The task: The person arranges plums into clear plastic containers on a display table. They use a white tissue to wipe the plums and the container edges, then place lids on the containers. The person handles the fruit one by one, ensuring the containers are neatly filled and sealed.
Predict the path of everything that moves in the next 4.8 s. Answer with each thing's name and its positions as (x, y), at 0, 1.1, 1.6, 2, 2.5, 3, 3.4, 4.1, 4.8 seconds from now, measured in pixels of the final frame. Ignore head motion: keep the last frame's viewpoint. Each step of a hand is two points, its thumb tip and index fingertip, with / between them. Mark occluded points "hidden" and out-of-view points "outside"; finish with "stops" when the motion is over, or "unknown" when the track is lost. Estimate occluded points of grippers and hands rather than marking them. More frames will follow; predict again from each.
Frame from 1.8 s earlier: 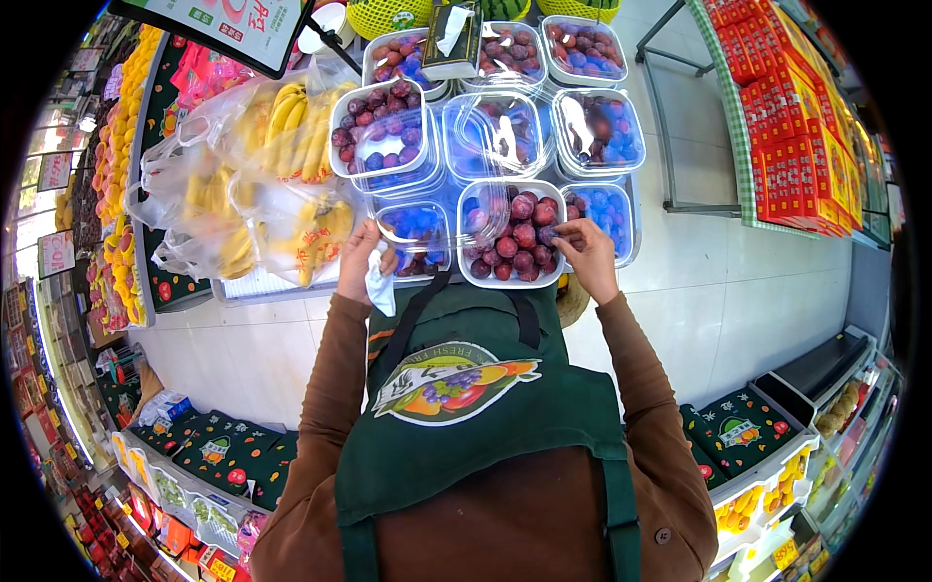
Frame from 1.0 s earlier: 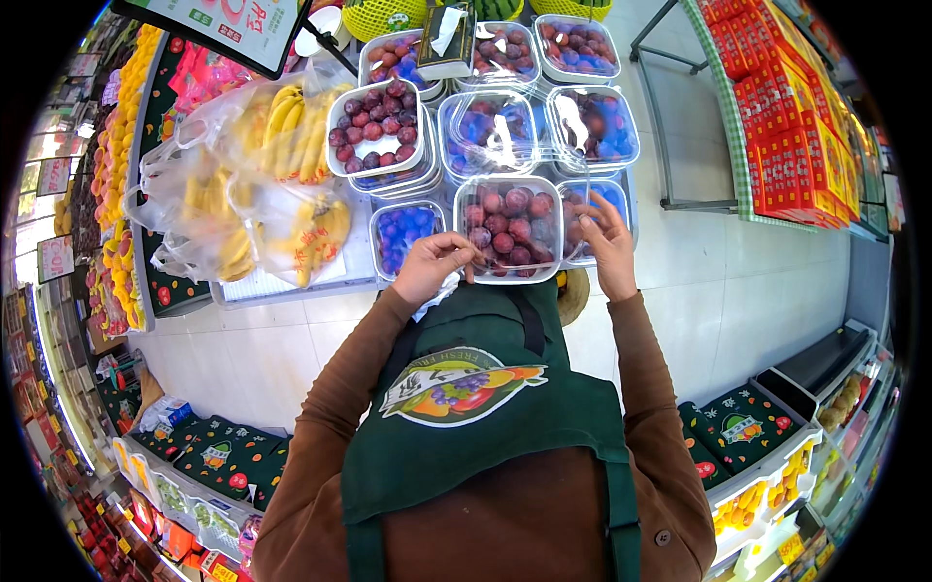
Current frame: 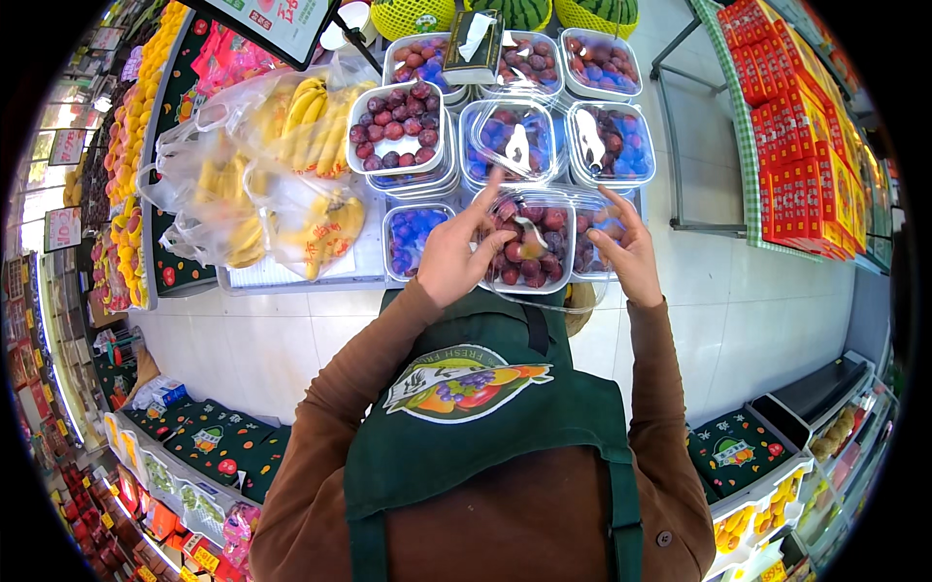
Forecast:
clear plastic lid: (546, 244) (519, 236) (520, 239) (518, 238) (519, 241) (519, 242) (519, 239) (495, 247) (425, 247)
plastic container of plums: (524, 240) (524, 240) (524, 240) (524, 240) (524, 240) (524, 240) (524, 240) (493, 251) (424, 249)
left hand: (507, 237)/(492, 171) (485, 213)/(482, 183) (500, 243)/(493, 186) (492, 292)/(495, 191) (490, 297)/(493, 197) (488, 299)/(496, 202) (493, 283)/(482, 193) (447, 251)/(440, 237) (392, 251)/(390, 247)
right hand: (589, 237)/(599, 190) (561, 217)/(569, 189) (551, 243)/(561, 193) (554, 298)/(547, 207) unknown

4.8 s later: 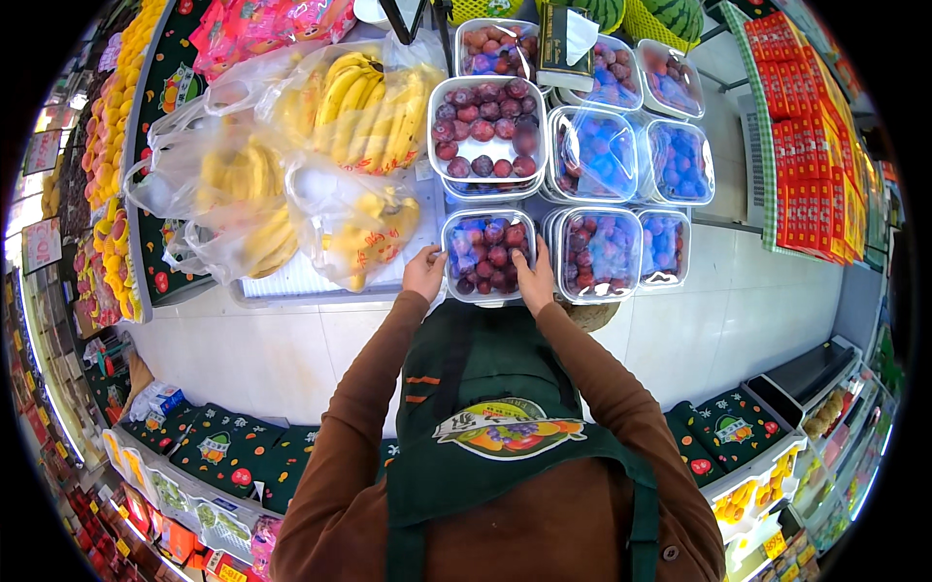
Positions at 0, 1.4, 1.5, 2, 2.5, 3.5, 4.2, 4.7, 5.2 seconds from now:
clear plastic lid: (600, 252) (600, 252) (600, 252) (594, 253) (598, 249) (605, 252) (662, 172) (656, 167) (656, 167)
left hand: (445, 255)/(439, 248) (535, 248)/(525, 224) (549, 241)/(533, 214) (553, 217)/(545, 209) (549, 221)/(551, 210) (557, 232)/(547, 228) (589, 172)/(598, 168) (562, 242)/(563, 208) (575, 299)/(578, 247)
right hand: (514, 252)/(536, 235) (640, 229)/(642, 220) (632, 219)/(627, 213) (611, 203)/(605, 209) (616, 206)/(607, 210) (621, 215)/(617, 217) (677, 199)/(679, 188) (603, 267)/(598, 224) (602, 262)/(587, 235)

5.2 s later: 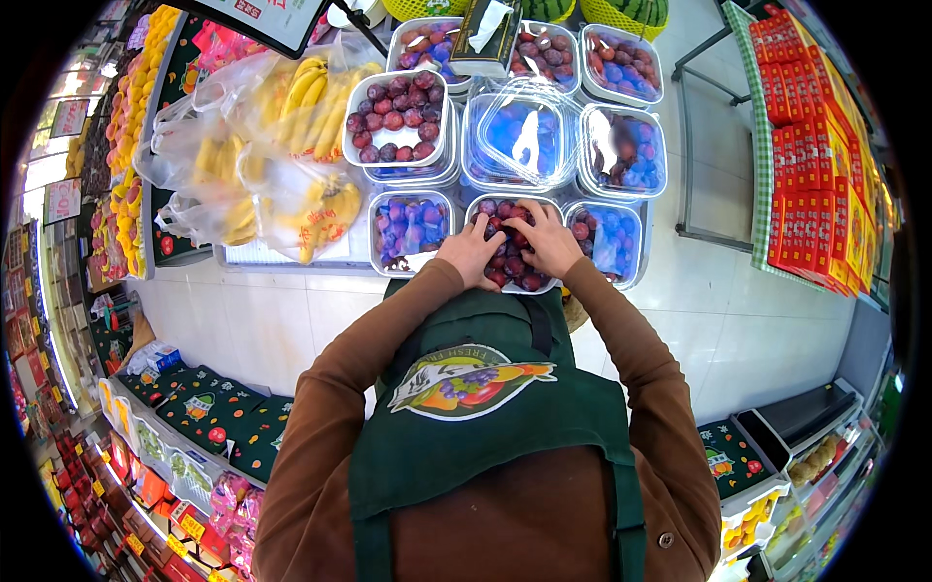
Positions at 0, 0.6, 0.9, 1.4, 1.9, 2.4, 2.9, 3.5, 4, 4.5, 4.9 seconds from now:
white tissue: hidden hidden hidden hidden hidden hidden hidden hidden (483, 190) (457, 229) (436, 259)
handful of plums: (518, 233) (530, 239) (563, 182) (533, 141) (553, 143) (551, 129) stops
dark red plum: hidden hidden hidden hidden hidden hidden (522, 264) (566, 187) (547, 159) (554, 163) (554, 163)
dark purple plums: hidden hidden hidden hidden hidden hidden (491, 261) (492, 259) (504, 138) (520, 135) (522, 128)
red plum: hidden hidden hidden hidden hidden hidden hidden hidden hidden (496, 267) (542, 217)
left hand: (494, 289)/(502, 236) (491, 286)/(498, 236) (490, 286)/(499, 245) (487, 291)/(499, 253) (487, 291)/(501, 251) (487, 289)/(497, 247) (491, 289)/(494, 250) (495, 273)/(492, 250) (523, 154)/(504, 137) (525, 147)/(519, 117) (462, 206)/(461, 200)
right hand: (528, 253)/(508, 224) (529, 257)/(519, 236) (558, 211)/(555, 179) (533, 161)/(523, 137) (572, 165)/(567, 139) (516, 284)/(509, 255) (512, 279)/(516, 252) (553, 201)/(558, 174) (535, 191)/(534, 172) (501, 287)/(484, 275) (558, 214)/(536, 209)

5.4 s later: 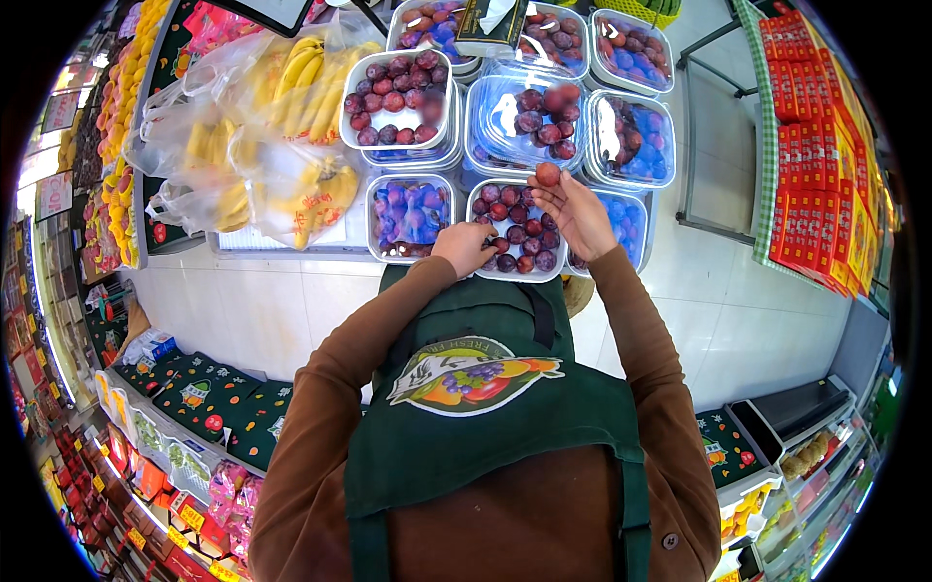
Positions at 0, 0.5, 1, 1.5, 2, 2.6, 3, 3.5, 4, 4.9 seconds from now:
red plum: (548, 175) (553, 165) (550, 149) (546, 149) (547, 138) (543, 148) (543, 148) (543, 148) (543, 148) (535, 142)
dark red plum: hidden hidden hidden hidden hidden (513, 237) (515, 237) (563, 149) stops
left hand: (495, 248)/(494, 234) (503, 252)/(489, 247) (500, 254)/(489, 246) (498, 253)/(489, 246) (499, 254)/(490, 245) (495, 260)/(491, 240) (494, 265)/(502, 235) (496, 265)/(505, 234) stops
right hand: (567, 172)/(539, 173) (571, 162)/(542, 167) (566, 147)/(547, 141) (551, 158)/(543, 142) (545, 150)/(547, 132) (522, 253)/(509, 231) (527, 244)/(517, 225) (555, 161)/(561, 141) (541, 159)/(555, 144) (530, 155)/(548, 144)

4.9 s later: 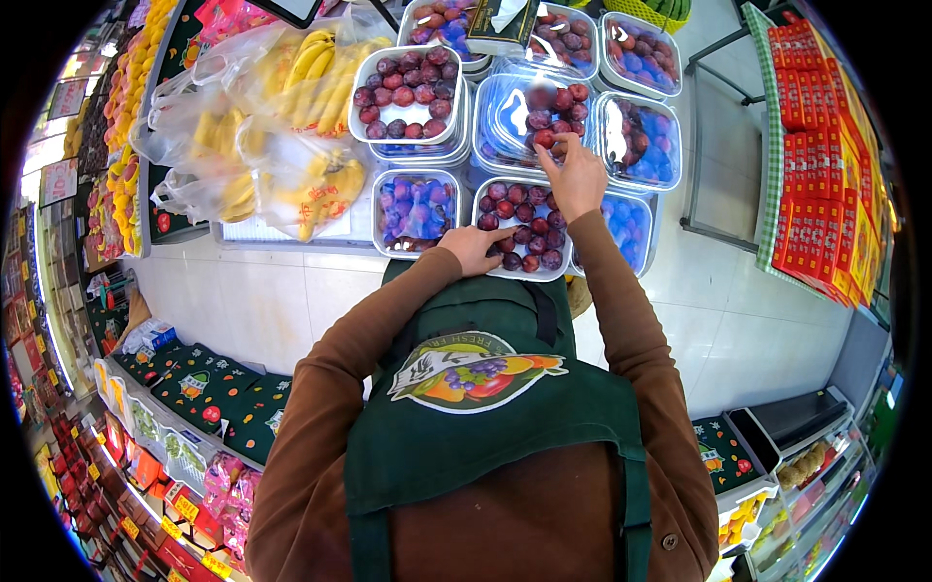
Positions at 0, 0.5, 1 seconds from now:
red plum: (543, 141) (531, 157) (508, 227)
left hand: (501, 261)/(517, 230) (498, 261)/(515, 230) (485, 250)/(491, 235)
right hand: (538, 153)/(556, 143) (528, 174)/(536, 156) (511, 232)/(509, 222)

